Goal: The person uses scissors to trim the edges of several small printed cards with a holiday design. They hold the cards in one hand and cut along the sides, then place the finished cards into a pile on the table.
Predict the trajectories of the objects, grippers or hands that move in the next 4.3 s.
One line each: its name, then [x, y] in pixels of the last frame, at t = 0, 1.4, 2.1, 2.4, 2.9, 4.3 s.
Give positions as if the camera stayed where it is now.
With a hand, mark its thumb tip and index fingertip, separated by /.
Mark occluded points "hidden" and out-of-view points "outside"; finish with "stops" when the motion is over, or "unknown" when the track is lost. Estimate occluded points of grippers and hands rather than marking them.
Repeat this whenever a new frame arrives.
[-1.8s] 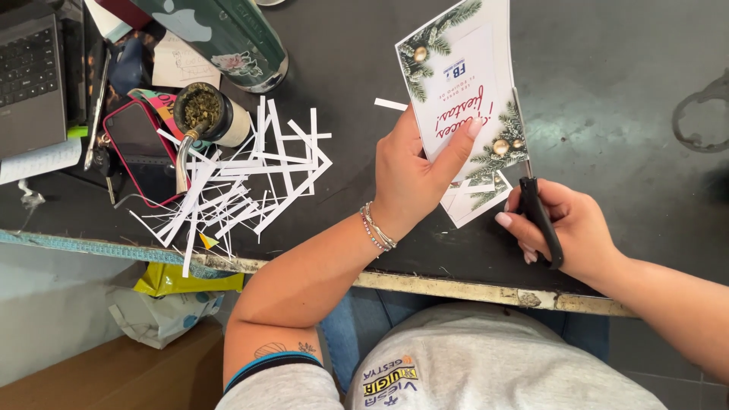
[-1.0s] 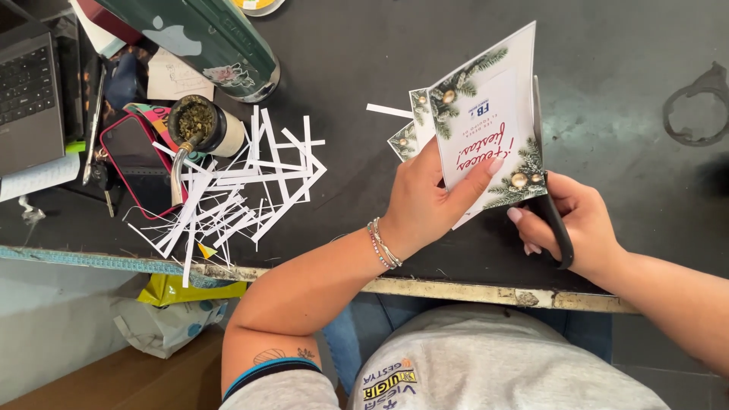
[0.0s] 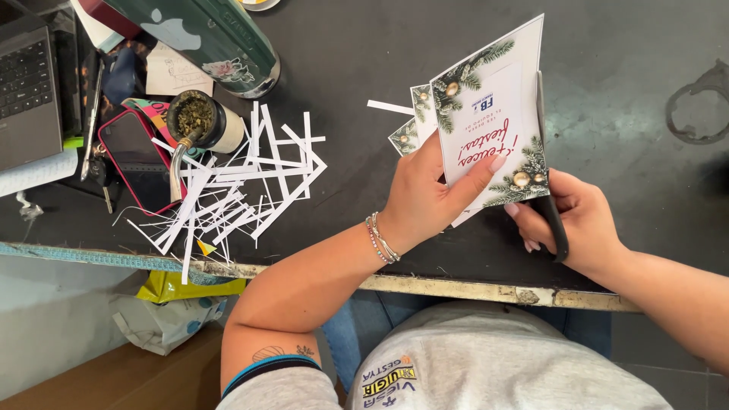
black-handled scissors: [544, 186] [568, 162] [568, 159] [568, 156] [583, 149] [692, 75]
holiday greeting card: [490, 118] [519, 150] [517, 148] [516, 147] [529, 164] [523, 130]
left hand: [493, 165]/[484, 136] [513, 189]/[505, 159] [513, 189]/[503, 161] [515, 190]/[506, 159] [523, 200]/[513, 178] [436, 105]/[476, 91]
right hand: [510, 208]/[517, 205] [519, 213]/[533, 195] [523, 209]/[533, 195] [521, 209]/[529, 184] [536, 200]/[541, 167] [594, 127]/[632, 105]

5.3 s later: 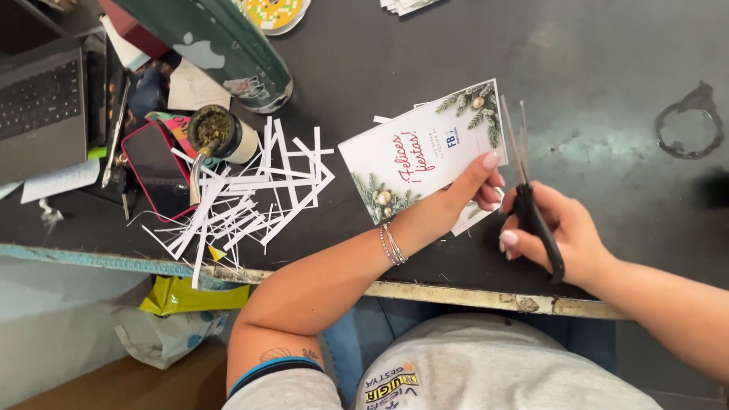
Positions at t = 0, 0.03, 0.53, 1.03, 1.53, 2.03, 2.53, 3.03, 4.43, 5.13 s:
black-handled scissors: [525, 191] [523, 195] [518, 199] [520, 198] [520, 197] [521, 198] [534, 192] [539, 191] [605, 135] [530, 181]
holiday greeting card: [426, 151] [424, 152] [433, 164] [434, 166] [436, 168] [435, 169] [459, 182] [465, 189] [475, 159] [453, 104]
left hand: [489, 155]/[500, 190] [488, 155]/[500, 189] [497, 164]/[505, 197] [500, 167]/[506, 202] [503, 169]/[506, 205] [502, 171]/[503, 208] [520, 187]/[502, 232] [520, 191]/[504, 232] [500, 214]/[496, 206] [453, 131]/[458, 111]
right hand: [504, 235]/[507, 214] [502, 237]/[505, 217] [498, 237]/[501, 220] [497, 231]/[504, 224] [499, 230]/[511, 228] [502, 232]/[511, 229] [505, 222]/[517, 229] [502, 222]/[522, 233] [539, 184]/[565, 164] [511, 222]/[513, 205]

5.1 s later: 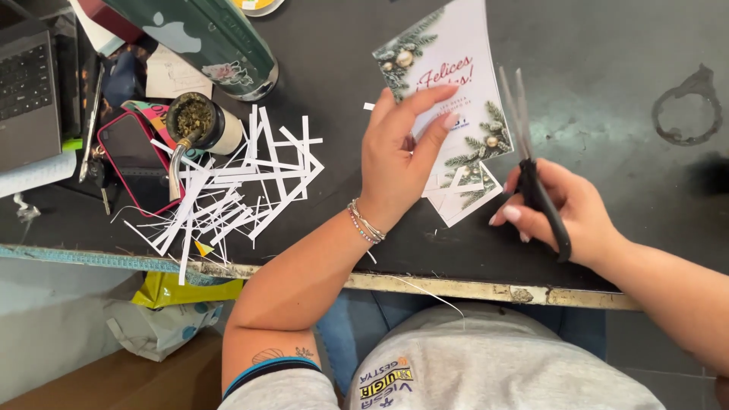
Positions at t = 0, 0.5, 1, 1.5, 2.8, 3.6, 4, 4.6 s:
black-handled scissors: [529, 169] [524, 180] [525, 179] [524, 178] [542, 172] [543, 168] [544, 168] [562, 156]
holiday greeting card: [449, 87] [442, 86] [442, 86] [441, 87] [482, 114] [479, 115] [478, 115] [508, 146]
left hand: [449, 116]/[454, 94] [456, 119]/[451, 97] [458, 122]/[451, 99] [458, 123]/[451, 98] [487, 154]/[483, 122] [489, 161]/[482, 122] [489, 166]/[480, 121] [509, 189]/[507, 149]
right hand: [508, 210]/[510, 194] [505, 221]/[507, 207] [504, 217]/[508, 207] [502, 213]/[513, 212] [510, 208]/[517, 200] [507, 205]/[518, 201] [504, 204]/[516, 200] [520, 209]/[528, 183]

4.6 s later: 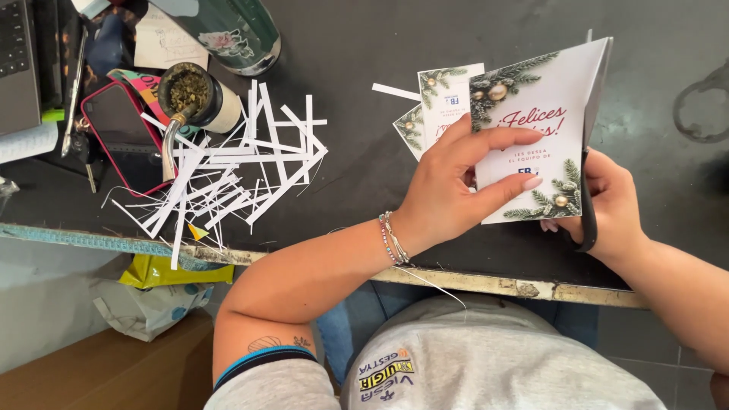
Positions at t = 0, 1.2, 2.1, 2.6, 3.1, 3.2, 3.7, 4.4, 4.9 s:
black-handled scissors: [585, 148] [604, 135] [629, 103] [668, 82] [639, 82] [622, 88] [584, 105] outside outside
holiday greeting card: [535, 134] [546, 157] [542, 140] [565, 183] [406, 37] [407, 41] [394, 50] outside outside
left hand: [532, 181]/[534, 138] [541, 204]/[546, 157] [534, 184]/[538, 141] [541, 220]/[558, 177] [405, 52]/[386, 16] [408, 58]/[381, 12] [382, 44]/[355, 9] outside outside
right hand: [538, 202]/[546, 175] [556, 188]/[559, 149] [578, 137]/[578, 141] [625, 121]/[608, 115] [582, 118]/[591, 115] [566, 129]/[579, 124] [540, 148]/[552, 135] outside outside

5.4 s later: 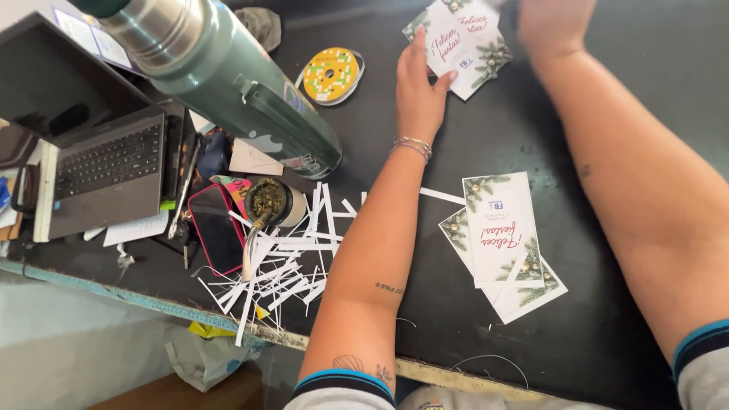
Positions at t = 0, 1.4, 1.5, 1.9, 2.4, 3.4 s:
black-handled scissors: hidden [660, 221] [643, 227] [623, 233] [622, 235] [652, 237]
holiday greeting card: [453, 48] [467, 88] stops
holiday greeting card: [502, 228] [512, 235] [510, 234] [513, 245] [549, 256] [562, 232]
left hand: [451, 77]/[420, 30] [502, 254]/[515, 166] [502, 250]/[507, 165] [501, 251]/[508, 175] [542, 256]/[532, 177] [532, 226]/[517, 235]
right hand: [505, 24]/[510, 4] [618, 258]/[638, 236] [612, 262]/[629, 241] [609, 272]/[617, 247] [592, 281]/[603, 250] [617, 280]/[634, 252]

